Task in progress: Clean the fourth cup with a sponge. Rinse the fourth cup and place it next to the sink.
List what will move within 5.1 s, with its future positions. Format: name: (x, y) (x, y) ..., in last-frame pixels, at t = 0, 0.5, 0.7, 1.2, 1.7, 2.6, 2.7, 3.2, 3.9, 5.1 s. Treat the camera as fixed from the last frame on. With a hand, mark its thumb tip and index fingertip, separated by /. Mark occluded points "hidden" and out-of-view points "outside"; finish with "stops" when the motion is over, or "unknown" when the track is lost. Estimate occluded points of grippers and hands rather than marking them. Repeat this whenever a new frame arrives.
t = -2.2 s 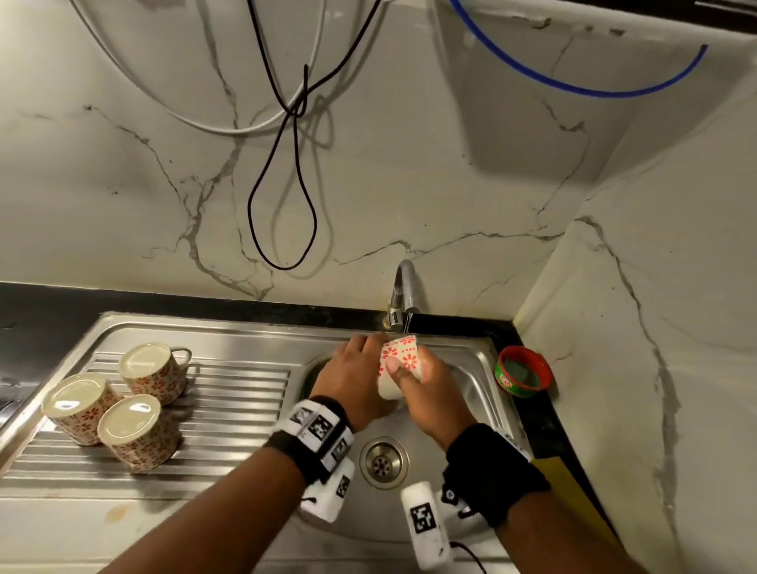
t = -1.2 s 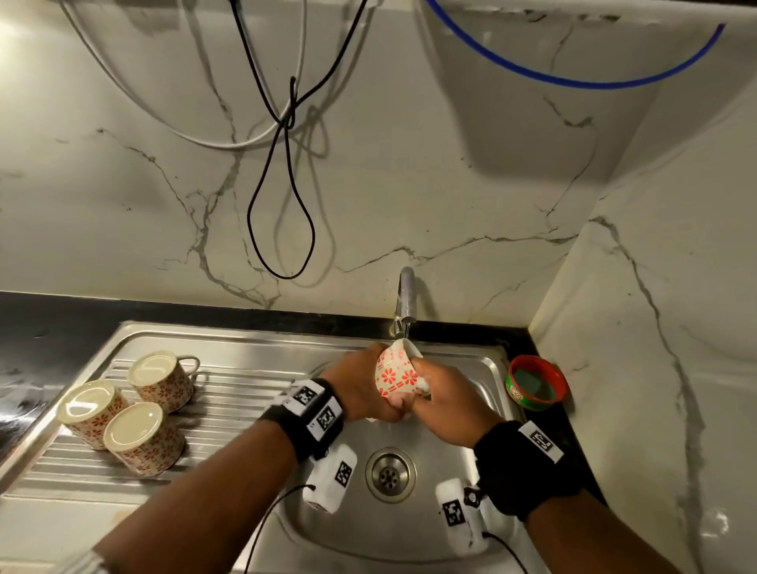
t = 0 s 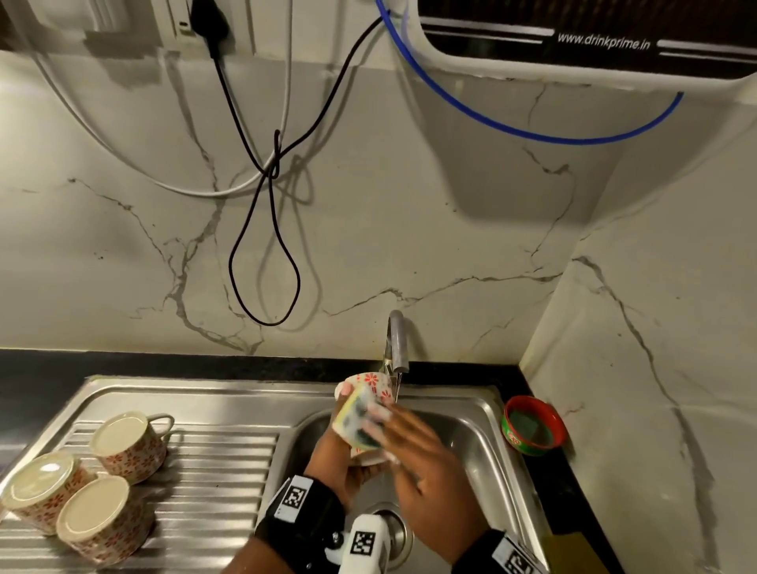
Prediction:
white cup with red flowers: (364, 405) (394, 428) (378, 430) (359, 437) (362, 465) (348, 460) (340, 450) (376, 460) (405, 489) (367, 464)
yellow and green sponge: (357, 418) (414, 383) (388, 401) (397, 455) (406, 469) (364, 456) (382, 460) (407, 439) hidden (530, 423)
left hand: (359, 400)/(383, 409) (349, 393)/(395, 405) (349, 378)/(404, 399) (370, 406)/(391, 418) (353, 420)/(386, 441) (329, 418)/(369, 430) (328, 407)/(370, 428) (407, 498)/(387, 433) (421, 550)/(423, 469) (386, 508)/(371, 458)
right hand: (397, 443)/(379, 411) (425, 416)/(421, 382) (409, 438)/(396, 403) (397, 474)/(403, 464) (404, 488)/(401, 469) (367, 484)/(356, 463) (381, 485)/(369, 464) (405, 458)/(394, 442) (389, 479)/(379, 471) (385, 458)/(380, 455)

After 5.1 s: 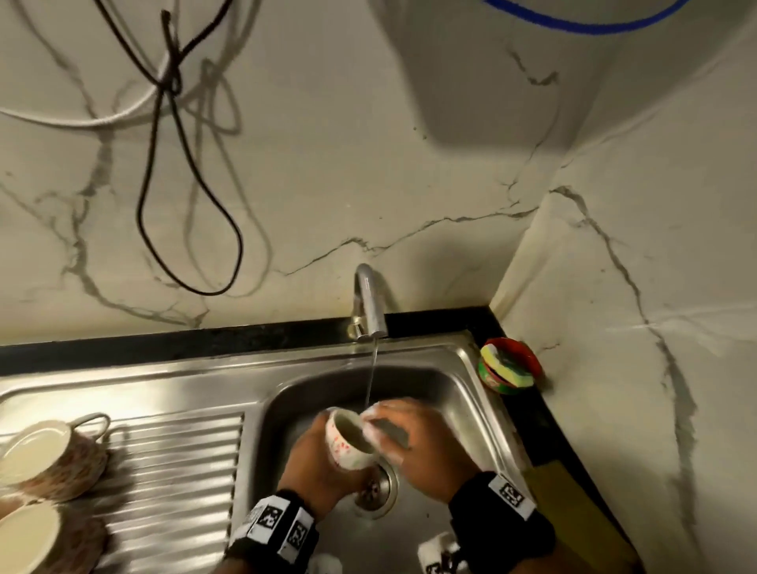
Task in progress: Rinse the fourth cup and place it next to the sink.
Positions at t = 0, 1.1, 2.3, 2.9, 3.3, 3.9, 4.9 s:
white cup with red flowers: (350, 439) (377, 375) (347, 396) (376, 377) (365, 370) (354, 383) (353, 386)
left hand: (375, 479)/(353, 430) (393, 378)/(383, 357) (366, 381)/(335, 375) (397, 384)/(370, 349) (381, 362)/(348, 341) (332, 365)/(350, 385) (327, 367)/(356, 387)
right hand: (371, 432)/(364, 428) (380, 377)/(358, 378) (353, 363)/(346, 369) (383, 376)/(351, 387) (390, 346)/(357, 360) (344, 407)/(363, 351) (357, 384)/(367, 361)

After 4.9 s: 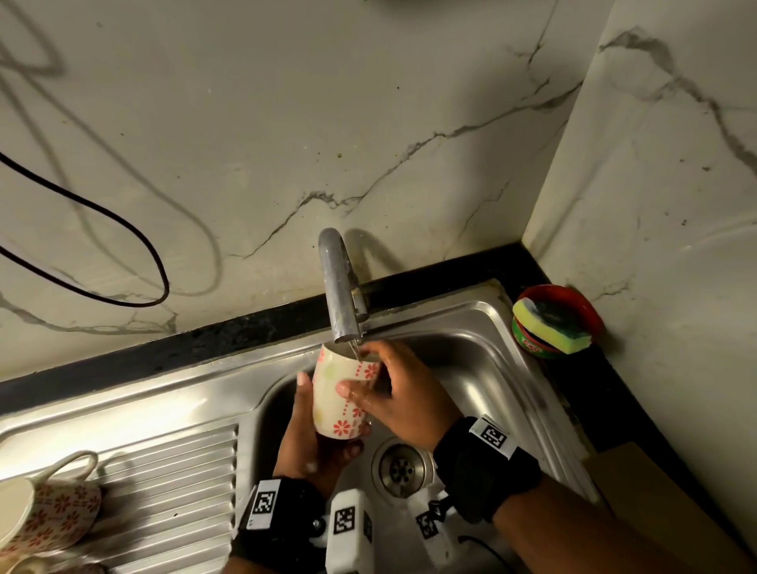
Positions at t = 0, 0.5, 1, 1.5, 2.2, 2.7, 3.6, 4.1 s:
white cup with red flowers: (344, 391) (330, 398) (335, 410) (337, 403) (336, 409) (329, 403) (347, 395) (329, 409)
left hand: (308, 372)/(354, 384) (301, 377)/(342, 387) (316, 389)/(327, 377) (303, 389)/(338, 390) (319, 385)/(353, 402) (320, 372)/(337, 387) (329, 409)/(353, 418) (300, 394)/(352, 407)
right hand: (343, 394)/(358, 354) (341, 410)/(351, 401) (336, 389)/(334, 392) (330, 401)/(336, 396) (337, 386)/(342, 389) (318, 379)/(331, 387) (325, 405)/(334, 354) (297, 423)/(313, 357)

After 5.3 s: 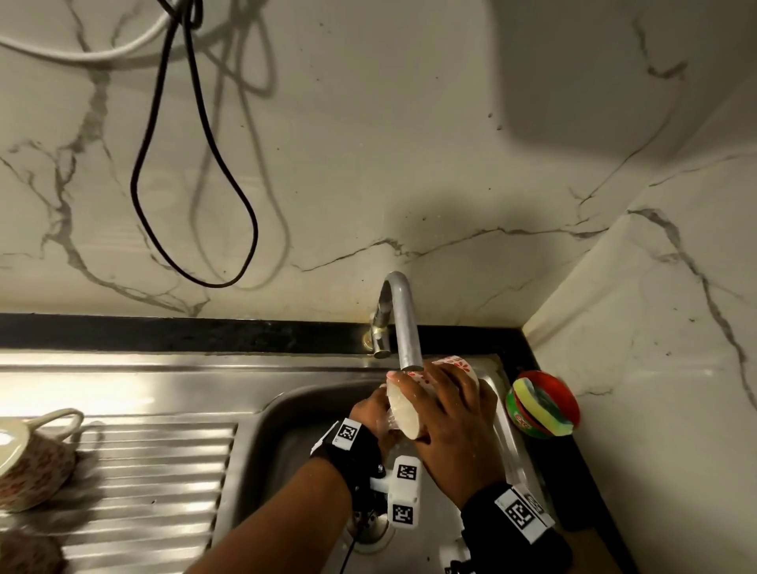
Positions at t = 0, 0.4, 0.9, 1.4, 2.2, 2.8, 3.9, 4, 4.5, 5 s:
white cup with red flowers: (426, 396) (406, 398) (366, 432) (369, 415) (372, 425) (376, 415) (399, 414) (405, 431) (408, 455) (362, 485)
left hand: (425, 399)/(409, 397) (377, 378)/(412, 406) (367, 401)/(365, 405) (367, 385)/(368, 398) (355, 404)/(385, 436) (339, 397)/(371, 418) (380, 338)/(375, 345) (363, 347)/(369, 355) (373, 441)/(390, 445) (399, 522)/(337, 437)
right hand: (403, 435)/(399, 375) (387, 421)/(424, 359) (380, 392)/(354, 415) (373, 398)/(365, 399) (352, 449)/(361, 435) (349, 417)/(353, 417) (382, 451)/(407, 394) (394, 469)/(414, 405) (399, 480)/(420, 416) (418, 462)/(379, 545)

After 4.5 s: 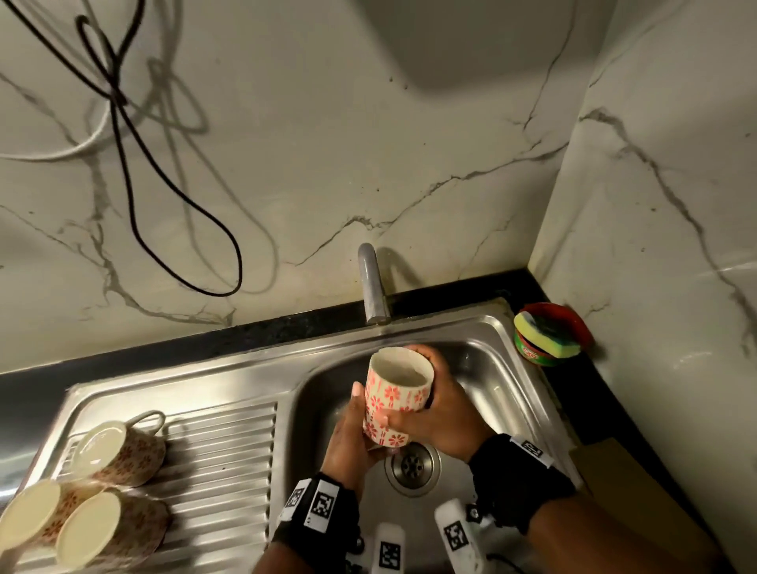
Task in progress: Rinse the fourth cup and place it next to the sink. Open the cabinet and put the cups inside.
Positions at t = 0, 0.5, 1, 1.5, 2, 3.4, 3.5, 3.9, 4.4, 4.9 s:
white cup with red flowers: (396, 395) (347, 415) (248, 483) outside outside outside stops
left hand: (360, 388)/(386, 392) (376, 442)/(320, 387) (251, 536)/(222, 452) outside outside/(15, 555) outside/(75, 536) outside/(82, 536) outside unknown
right hand: (383, 414)/(400, 361) (396, 397)/(368, 464) (282, 490)/(269, 518) outside outside outside/(178, 533) outside/(210, 507) outside unknown

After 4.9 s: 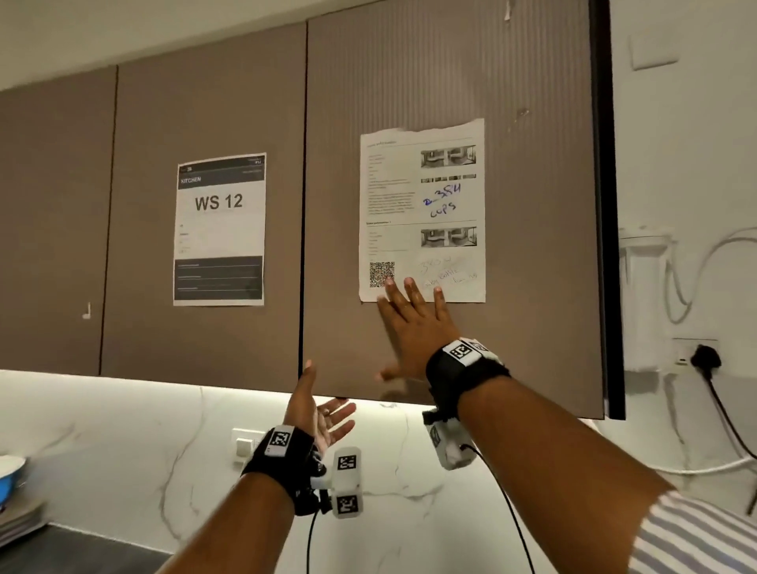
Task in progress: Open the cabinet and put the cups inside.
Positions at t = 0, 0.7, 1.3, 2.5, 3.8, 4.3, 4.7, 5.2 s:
brown cabinet door with paper sheet: (450, 201) (450, 212) (515, 229) (710, 197) stops
white cup with red flowers: outside outside outside outside (473, 499) (384, 307) (384, 329) (381, 340)
white cup with red flowers: outside outside outside outside (565, 531) (451, 291) (445, 330) (436, 342)
left hand: (313, 363)/(332, 385) (316, 379)/(321, 381) outside/(333, 528) outside (481, 517)/(475, 434) (392, 310)/(379, 273) (392, 323)/(375, 307) (393, 340)/(367, 333)
right hand: (378, 376)/(380, 291) (365, 399)/(382, 299) (440, 465)/(490, 384) outside (534, 530)/(559, 470) (418, 285)/(458, 260) (417, 318)/(452, 304) (410, 333)/(451, 313)

